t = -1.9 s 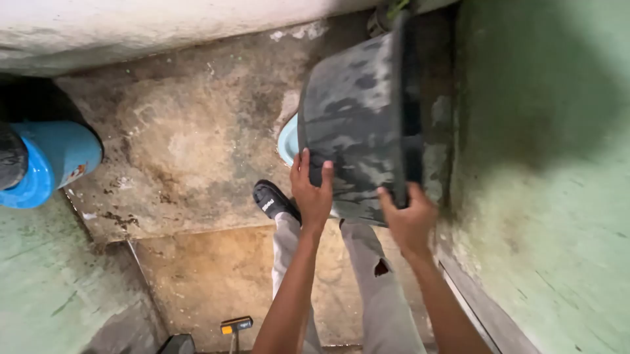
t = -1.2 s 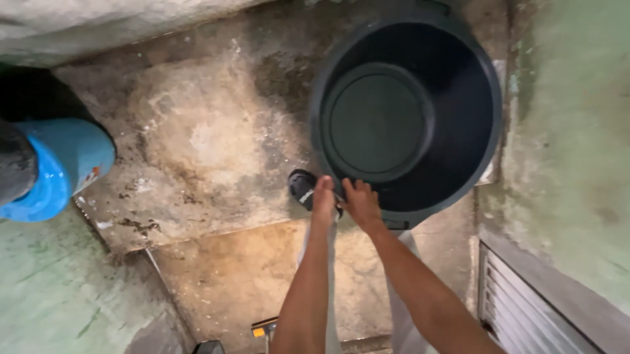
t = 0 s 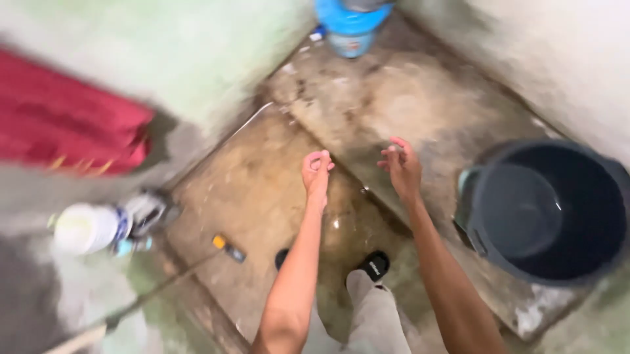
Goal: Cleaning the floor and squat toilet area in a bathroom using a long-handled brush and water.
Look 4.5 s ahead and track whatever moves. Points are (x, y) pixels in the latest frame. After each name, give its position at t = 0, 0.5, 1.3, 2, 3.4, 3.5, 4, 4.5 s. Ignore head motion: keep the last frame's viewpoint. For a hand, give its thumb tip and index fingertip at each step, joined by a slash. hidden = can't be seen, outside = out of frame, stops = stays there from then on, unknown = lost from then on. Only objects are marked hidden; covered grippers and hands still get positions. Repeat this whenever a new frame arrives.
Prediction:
long-handled floor brush: (113, 320) (113, 320) (63, 274) (182, 187) outside outside outside outside
left hand: (326, 153)/(323, 153) (179, 244)/(187, 253) (175, 228)/(165, 228) (263, 159)/(250, 148) outside outside (337, 35)/(354, 36) (350, 64)/(361, 52)
right hand: (392, 148)/(392, 139) (209, 172)/(203, 166) (116, 254)/(111, 235) (212, 156)/(223, 141) outside outside (315, 16)/(319, 27) outside/(321, 1)

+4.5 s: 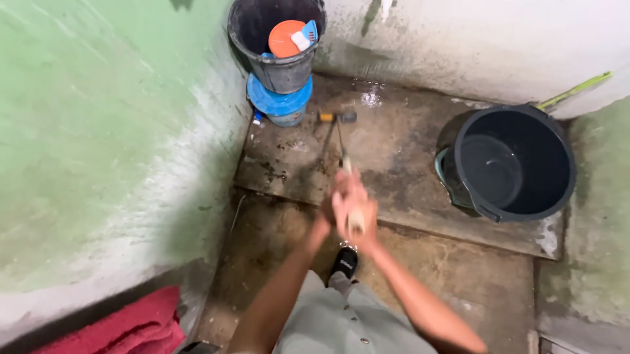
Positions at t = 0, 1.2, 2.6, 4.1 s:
long-handled floor brush: (345, 162) (380, 127) (394, 199) (420, 149)
left hand: (357, 203)/(360, 188) (390, 159)/(394, 148) (400, 248)/(413, 234) (429, 176)/(441, 163)
right hand: (336, 196)/(335, 201) (379, 145)/(384, 148) (392, 246)/(397, 257) (431, 142)/(435, 156)

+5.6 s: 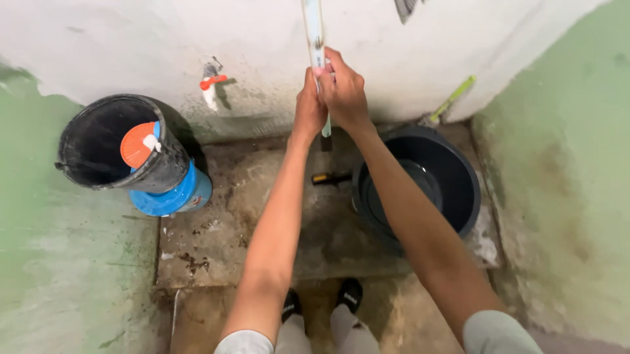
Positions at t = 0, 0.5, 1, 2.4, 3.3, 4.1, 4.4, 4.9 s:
large black plastic basin: (428, 185) (428, 185) (428, 185) (514, 336) outside hidden hidden hidden
long-handled floor brush: (325, 133) (304, 106) (293, 84) stops
left hand: (326, 80)/(324, 67) (303, 23)/(287, 8) (293, 86)/(275, 72) outside outside unknown
right hand: (318, 68)/(320, 47) (316, 83)/(320, 65) (334, 141)/(341, 129) outside unknown

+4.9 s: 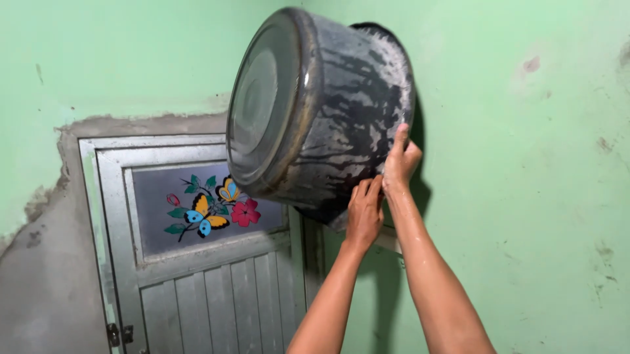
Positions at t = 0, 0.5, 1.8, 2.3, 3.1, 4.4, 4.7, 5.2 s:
large black plastic basin: (321, 116) (334, 108) (299, 148) (360, 259) stops
left hand: (378, 197)/(378, 175) (389, 187)/(393, 167) (322, 280)/(317, 263) outside unknown
right hand: (404, 125)/(390, 145) (412, 118)/(405, 144) (370, 260)/(379, 244) outside unknown

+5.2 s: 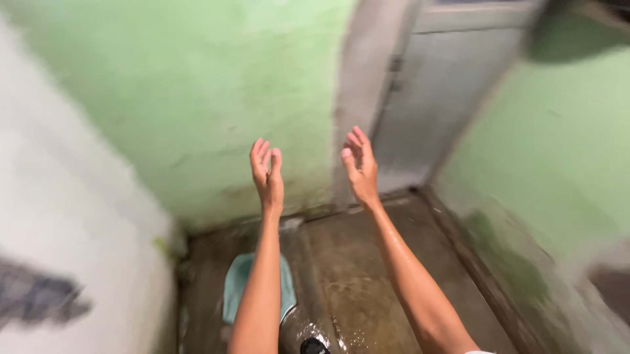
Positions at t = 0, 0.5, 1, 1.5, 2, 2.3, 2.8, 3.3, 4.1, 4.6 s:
long-handled floor brush: (151, 352) (151, 352) (151, 352) (151, 352) (151, 352) outside (342, 320) (400, 316) (399, 282) (394, 287)
left hand: (274, 151)/(259, 140) outside/(624, 51) outside (344, 205)/(325, 197) outside outside (347, 321)/(338, 303) outside/(434, 337) (399, 309)/(401, 303) (402, 306)/(405, 312)
right hand: (343, 150)/(355, 128) outside outside (461, 163)/(460, 141) outside outside (336, 325)/(341, 306) outside (444, 347)/(437, 342) outside/(432, 338)

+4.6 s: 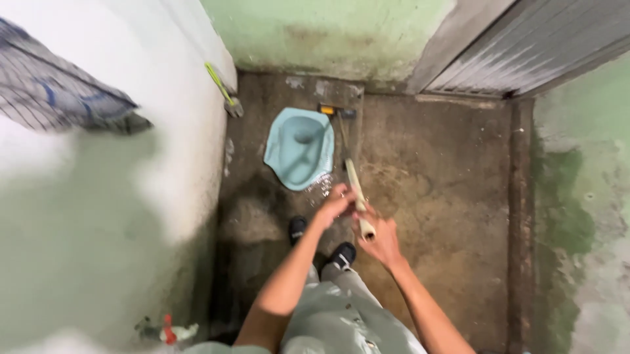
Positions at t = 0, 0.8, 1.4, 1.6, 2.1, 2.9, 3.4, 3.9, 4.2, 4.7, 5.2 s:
long-handled floor brush: (349, 165) (362, 130) (324, 118) (322, 142) (327, 123) (320, 145) (303, 130) (294, 120) (286, 153) (280, 146) (268, 120)
left hand: (351, 182)/(353, 188) (361, 156)/(368, 156) (324, 130)/(330, 122) (321, 174)/(331, 160) (329, 144)/(333, 135) (323, 163)/(326, 168) (301, 155)/(299, 143) (295, 143)/(292, 131) (277, 176)/(280, 177) (275, 177)/(278, 168) (266, 153)/(266, 144)
right hand: (356, 228)/(356, 213) (365, 165)/(365, 160) (320, 149)/(317, 139) (320, 191)/(312, 178) (317, 147)/(323, 148) (316, 181)/(317, 174) (287, 162)/(290, 156) (274, 143)/(274, 136) (273, 199)/(269, 190) (270, 202)/(265, 190) (245, 158)/(242, 146)

